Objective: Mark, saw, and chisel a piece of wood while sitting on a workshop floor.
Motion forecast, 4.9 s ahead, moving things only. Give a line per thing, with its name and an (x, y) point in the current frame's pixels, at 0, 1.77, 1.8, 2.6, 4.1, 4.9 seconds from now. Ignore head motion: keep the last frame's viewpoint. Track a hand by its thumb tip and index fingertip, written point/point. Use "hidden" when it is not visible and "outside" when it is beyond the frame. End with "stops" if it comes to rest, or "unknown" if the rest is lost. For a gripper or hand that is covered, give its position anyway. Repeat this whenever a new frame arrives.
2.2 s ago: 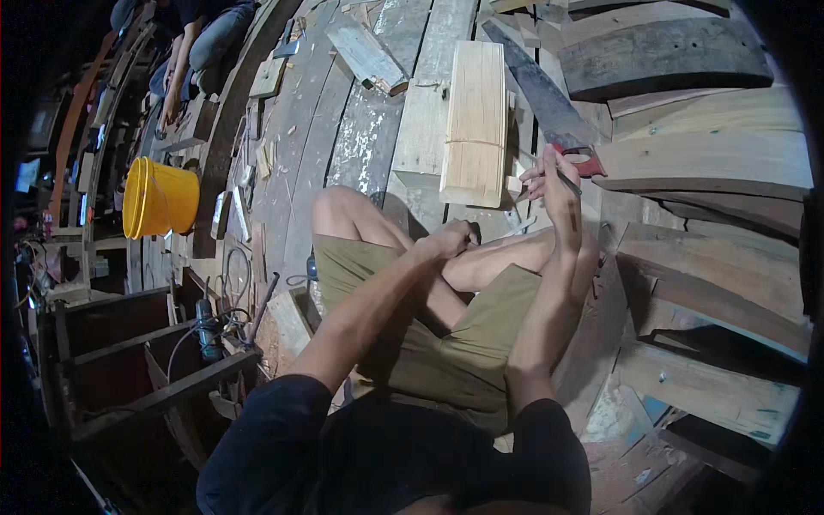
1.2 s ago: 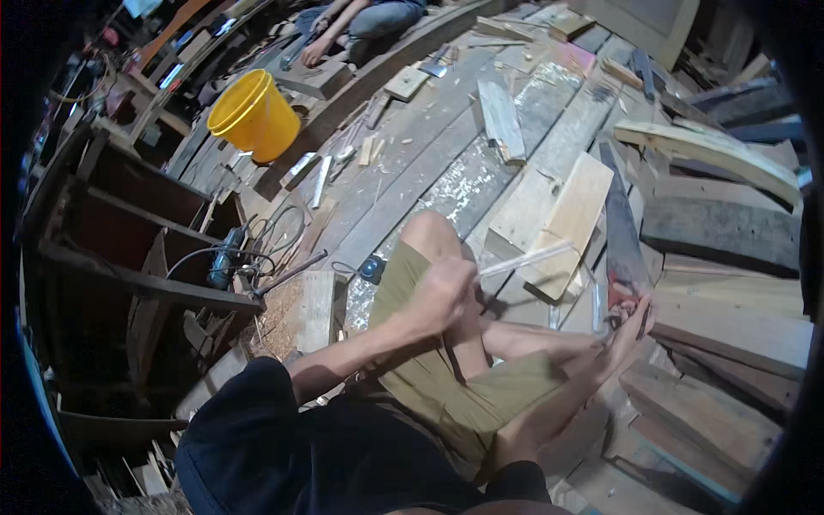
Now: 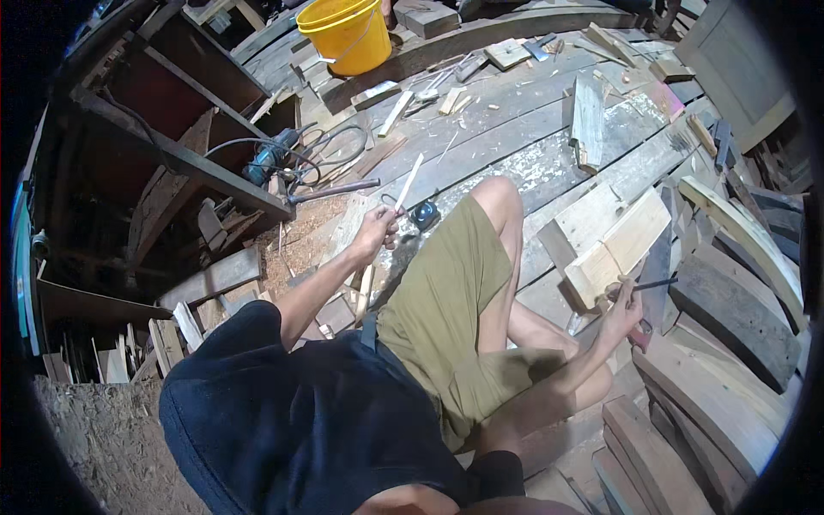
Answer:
hand saw with red handle: (654, 277) (654, 277) (654, 277) (658, 282) (627, 348) (609, 312)
dark pencil: (653, 285) (430, 187) (426, 178) hidden (403, 241) (403, 241)
thin pale wooden strip: (407, 187) (351, 227) stops
left hand: (395, 209)/(398, 216) (442, 200)/(451, 210) (433, 188)/(443, 200) (403, 253)/(391, 222) (587, 257)/(588, 264) (581, 267)/(578, 272)
right hand: (630, 279)/(618, 279) (464, 259)/(468, 255) (471, 262)/(475, 260) (627, 336)/(630, 334) (562, 420)/(556, 419) (531, 374)/(525, 380)

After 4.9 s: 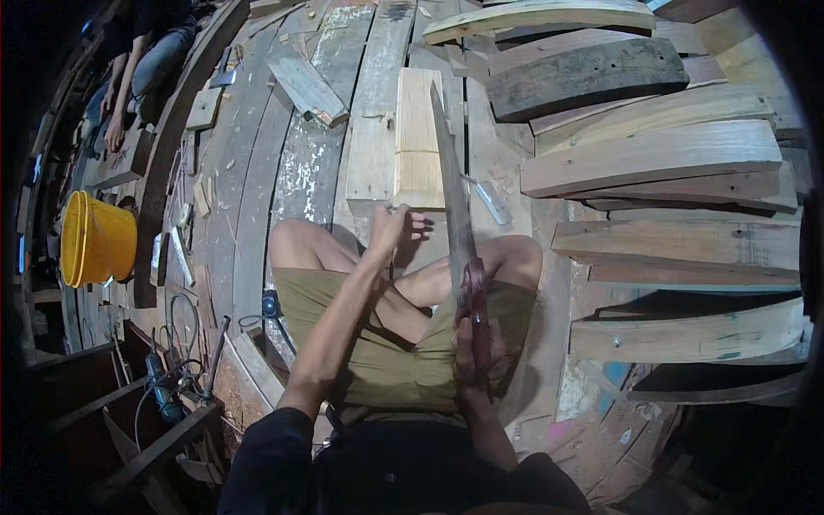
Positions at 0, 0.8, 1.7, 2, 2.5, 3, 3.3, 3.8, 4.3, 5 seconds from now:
hand saw with red handle: (458, 225) (431, 218) (442, 222) (445, 228) (441, 234) (446, 228) (436, 230) (443, 225) stops
left hand: (408, 202)/(412, 205) (421, 221)/(415, 220) (421, 228)/(416, 227) (424, 235)/(419, 229) (436, 249)/(429, 248) (446, 258)/(443, 250) (449, 266)/(445, 263) (448, 277)/(447, 273) (430, 275)/(425, 265) (432, 278)/(427, 267)
right hand: (465, 323)/(467, 328) (455, 325)/(463, 305) (463, 300)/(464, 285) (464, 299)/(464, 285) (455, 293)/(454, 278) (453, 288)/(452, 274) (448, 289)/(448, 276) (444, 300)/(447, 287) (434, 309)/(447, 298) (438, 309)/(448, 306)

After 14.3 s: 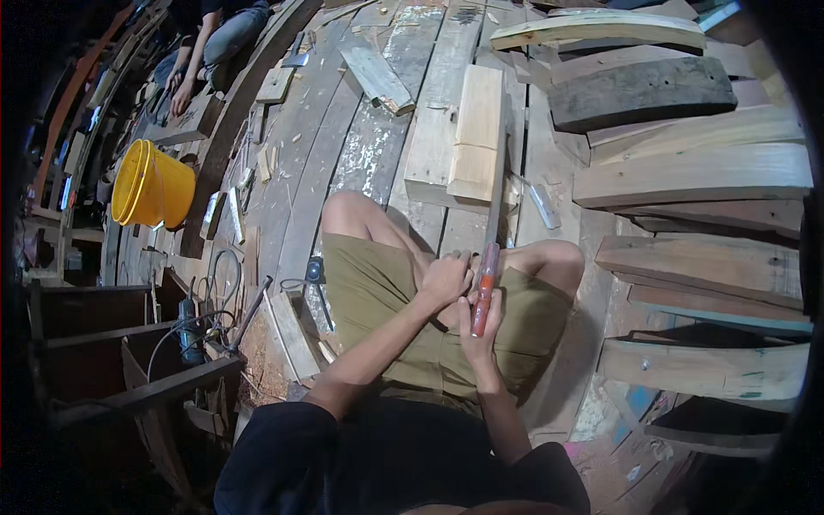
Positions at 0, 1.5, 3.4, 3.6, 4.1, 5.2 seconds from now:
hand saw with red handle: (494, 210) (532, 135) (501, 130) (531, 148) stops
left hand: (469, 271)/(464, 261) (470, 271)/(465, 263) (359, 113)/(352, 103) (351, 100)/(342, 98) (326, 124)/(321, 108) (322, 115)/(316, 98)
right hand: (461, 300)/(474, 302) (541, 194)/(543, 184) (522, 194)/(524, 191) (539, 199)/(541, 197) (530, 202)/(531, 196) (526, 206)/(529, 204)

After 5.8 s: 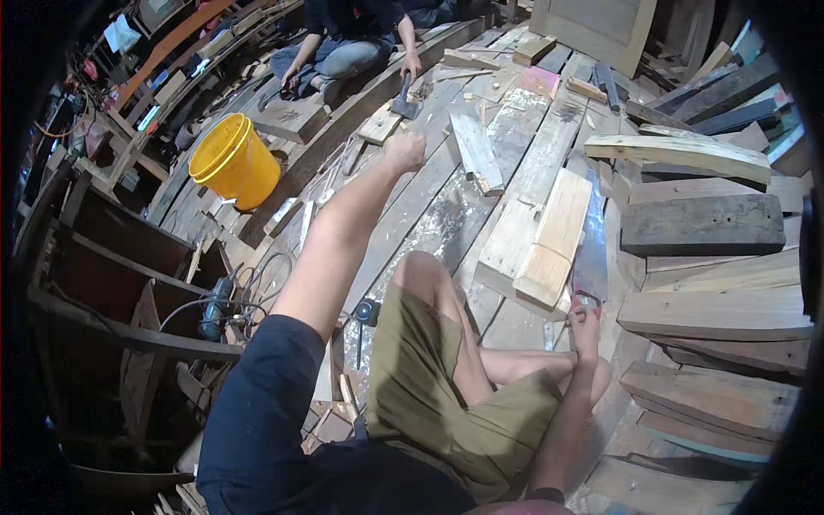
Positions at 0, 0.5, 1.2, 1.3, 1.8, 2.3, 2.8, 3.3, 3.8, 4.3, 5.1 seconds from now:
hand saw with red handle: (591, 251) (593, 254) (593, 256) (591, 258) (594, 263) (608, 265) (601, 253) (596, 253) (605, 267) (580, 279) (580, 279)
slim metal file with wooden handle: hidden hidden (432, 166) (432, 166) (409, 214) (399, 224) (317, 297) (403, 348) (408, 345) (484, 350) (401, 328)
left hand: (417, 155)/(418, 134) (424, 152)/(420, 149) (416, 168)/(411, 161) (403, 171)/(396, 166) (411, 209)/(419, 196) (399, 246)/(397, 235) (354, 296)/(360, 307) (453, 334)/(446, 348) (456, 333)/(446, 349) (500, 358)/(499, 342) (323, 296)/(358, 305)
right hand: (572, 312)/(575, 311) (572, 314)/(575, 314) (577, 319)/(578, 320) (577, 319)/(578, 320) (583, 319)/(584, 320) (594, 326)/(598, 319) (587, 307)/(590, 302) (588, 302)/(591, 298) (581, 303)/(586, 298) (496, 376)/(505, 367) (410, 361)/(415, 355)

